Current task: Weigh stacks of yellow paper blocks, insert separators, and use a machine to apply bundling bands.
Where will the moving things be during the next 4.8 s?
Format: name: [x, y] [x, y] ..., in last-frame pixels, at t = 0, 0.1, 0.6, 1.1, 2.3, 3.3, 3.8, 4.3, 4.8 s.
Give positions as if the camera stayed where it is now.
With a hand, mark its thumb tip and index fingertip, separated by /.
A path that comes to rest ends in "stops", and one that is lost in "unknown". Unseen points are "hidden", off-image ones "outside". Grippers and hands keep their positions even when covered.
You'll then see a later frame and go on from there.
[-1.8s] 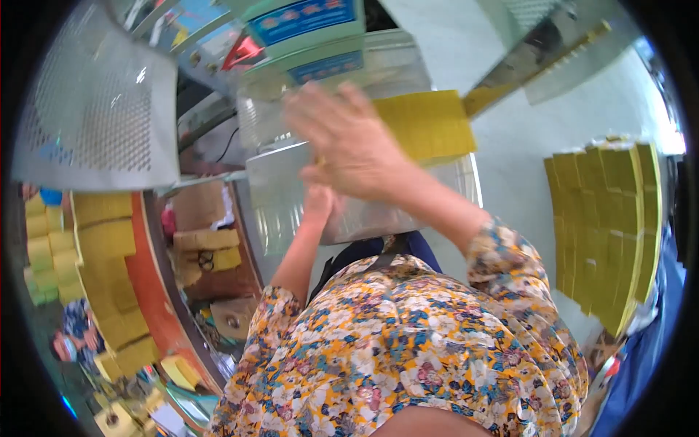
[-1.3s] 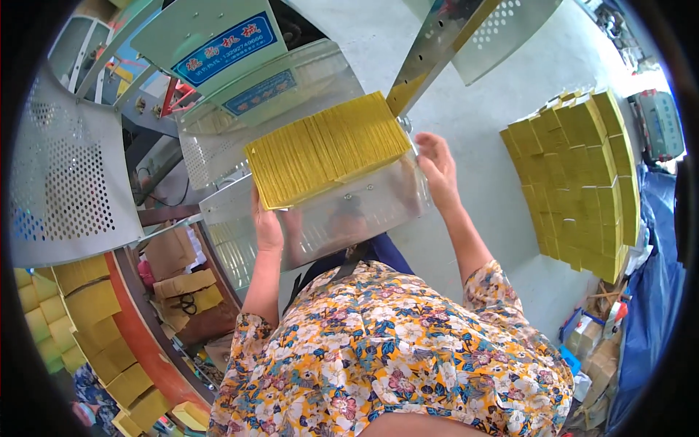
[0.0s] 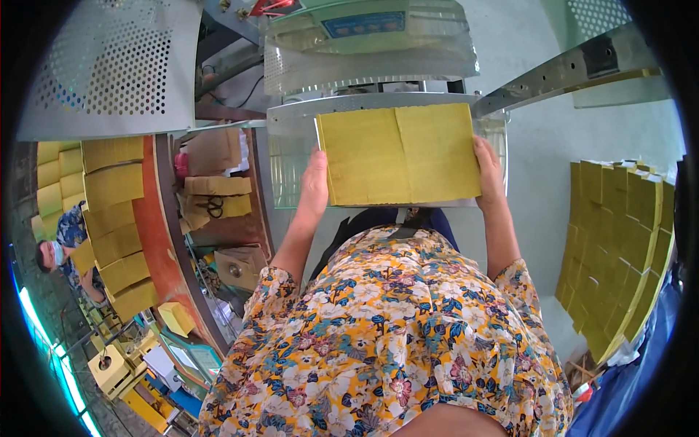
bundle of yellow paper blocks: [399, 155] [400, 155] [398, 153] [368, 153] [412, 87] [413, 80] [394, 78] [388, 99] [411, 53]
left hand: [321, 153]/[335, 145] [321, 152]/[335, 144] [310, 149]/[332, 146] [287, 147]/[306, 145] [341, 77]/[360, 71] [352, 76]/[374, 74] [335, 74]/[357, 72] [329, 98]/[350, 93] [394, 3]/[401, 17]
right hand: [478, 142]/[465, 137] [478, 142]/[465, 135] [472, 143]/[461, 132] [441, 140]/[428, 130] [484, 87]/[471, 73] [474, 83]/[462, 71] [449, 81]/[441, 69] [441, 103]/[437, 86] [464, 72]/[462, 65]

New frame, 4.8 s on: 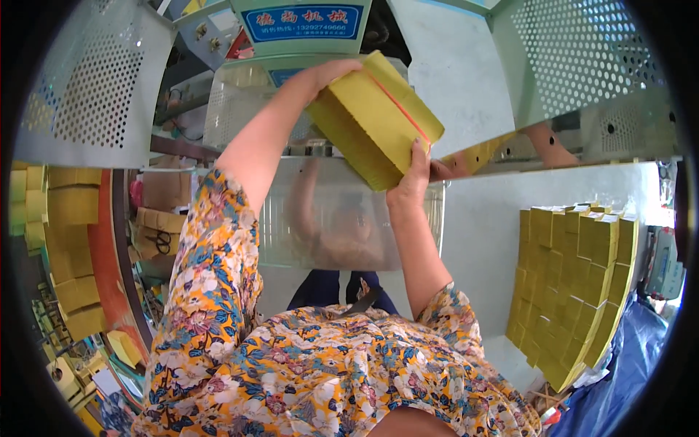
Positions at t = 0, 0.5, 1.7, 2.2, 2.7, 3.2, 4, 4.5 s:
bundle of yellow paper blocks: [374, 118] [409, 103] [335, 219] [333, 212] [336, 207] [324, 203] [326, 213] [331, 215]
left hand: [366, 68]/[369, 81] [405, 57]/[405, 72] [287, 232]/[286, 225] [277, 231]/[281, 218] [267, 220]/[290, 209] [264, 222]/[285, 211] [267, 224]/[281, 211] [276, 229]/[288, 214]
right hand: [419, 141]/[418, 131] [449, 124]/[449, 116] [395, 216]/[389, 194] [399, 205]/[388, 188] [416, 201]/[394, 189] [383, 193]/[379, 185] [391, 209]/[391, 204] [396, 207]/[395, 205]

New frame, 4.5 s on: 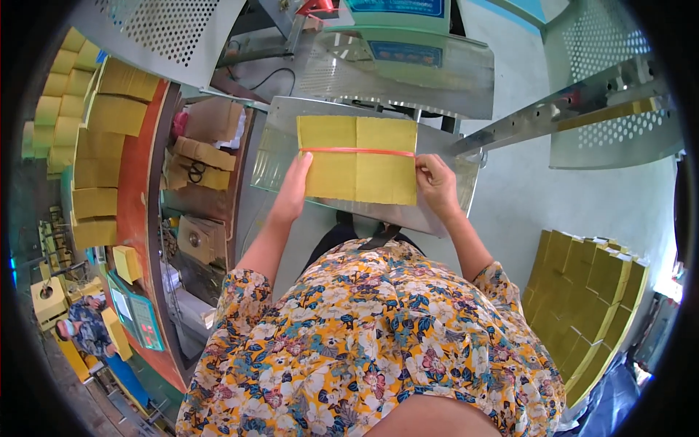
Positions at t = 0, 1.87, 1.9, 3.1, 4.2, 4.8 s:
bundle of yellow paper blocks: [357, 160] [357, 175] [354, 176] [367, 178] stops
left hand: [305, 160]/[319, 152] [335, 166]/[326, 129] [338, 160]/[334, 125] [304, 153]/[306, 145] [331, 134]/[326, 135] [284, 152]/[286, 150]
right hand: [417, 166]/[417, 163] [365, 203]/[377, 150] [363, 211]/[373, 157] [378, 199]/[371, 189] [407, 284]/[334, 274] [399, 271]/[352, 248]

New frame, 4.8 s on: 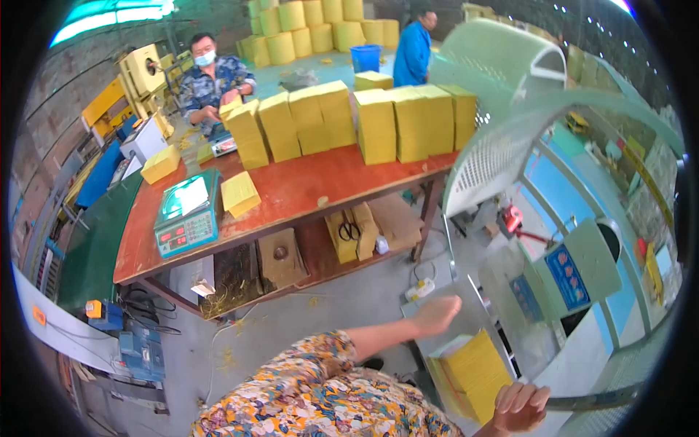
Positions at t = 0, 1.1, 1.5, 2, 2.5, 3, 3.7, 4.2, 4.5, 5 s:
bundle of yellow paper blocks: [472, 377] [472, 377] [476, 371] [467, 366] [465, 364] outside hidden hidden hidden hidden
left hand: [452, 312]/[453, 311] [441, 306]/[444, 307] [461, 331]/[470, 307] [466, 299]/[469, 300] [460, 341]/[462, 350] outside unknown
right hand: [543, 421]/[534, 405] outside/[509, 431] [509, 402]/[513, 390] [502, 408]/[503, 397] [486, 402]/[492, 391] outside unknown

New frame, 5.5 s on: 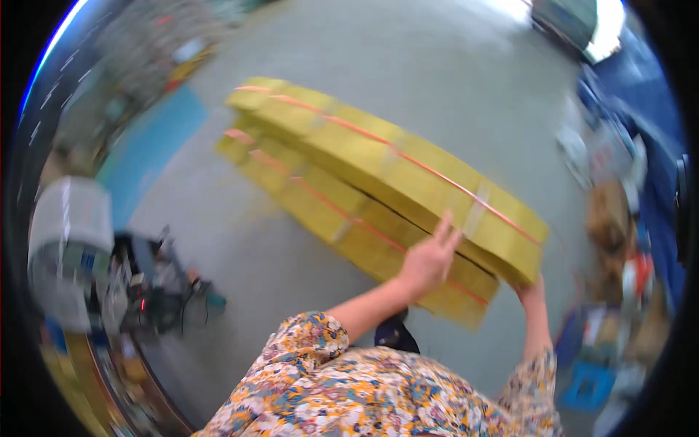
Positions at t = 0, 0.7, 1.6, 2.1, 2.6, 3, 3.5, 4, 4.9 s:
left hand: [449, 259]/[457, 233] [175, 430]/[168, 435] outside outside outside [155, 432]/outside [134, 411]/[135, 409] [125, 400]/[128, 400] [101, 378]/[102, 378]
right hand: [518, 282]/[523, 269] [302, 304]/[301, 300] [201, 307]/[205, 308] [185, 366]/[189, 368] [140, 423]/[146, 429] [144, 380]/[149, 380] [138, 394]/[143, 395] [125, 399]/[128, 402] [105, 372]/[107, 374]

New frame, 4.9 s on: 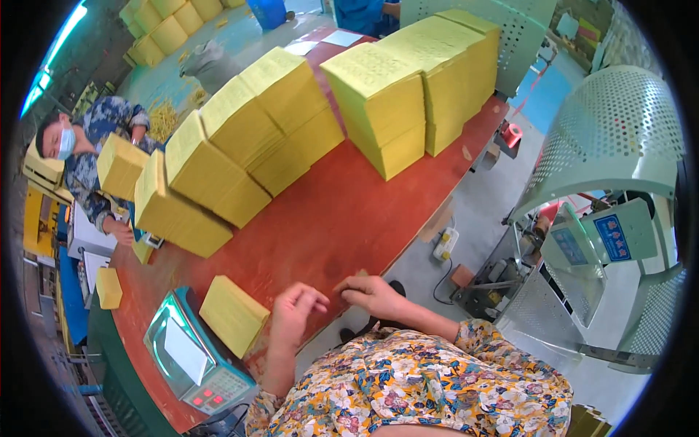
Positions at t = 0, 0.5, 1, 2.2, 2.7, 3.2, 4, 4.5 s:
white separator sheets: [186, 351] [186, 351] [186, 351] [180, 333] [187, 337] [185, 341] stops
left hand: [314, 290]/[322, 298] [361, 41]/[345, 34] [349, 207]/[344, 198] [199, 329]/[180, 329] [192, 338]/[186, 337] [188, 342]/[181, 335] stops
right hand: [346, 292]/[338, 290] [437, 192]/[427, 190] [404, 225]/[394, 227] [248, 364]/[245, 365] [202, 328]/[202, 323] [191, 324]/[188, 321] [188, 332]/[184, 335] [192, 330]/[187, 331]

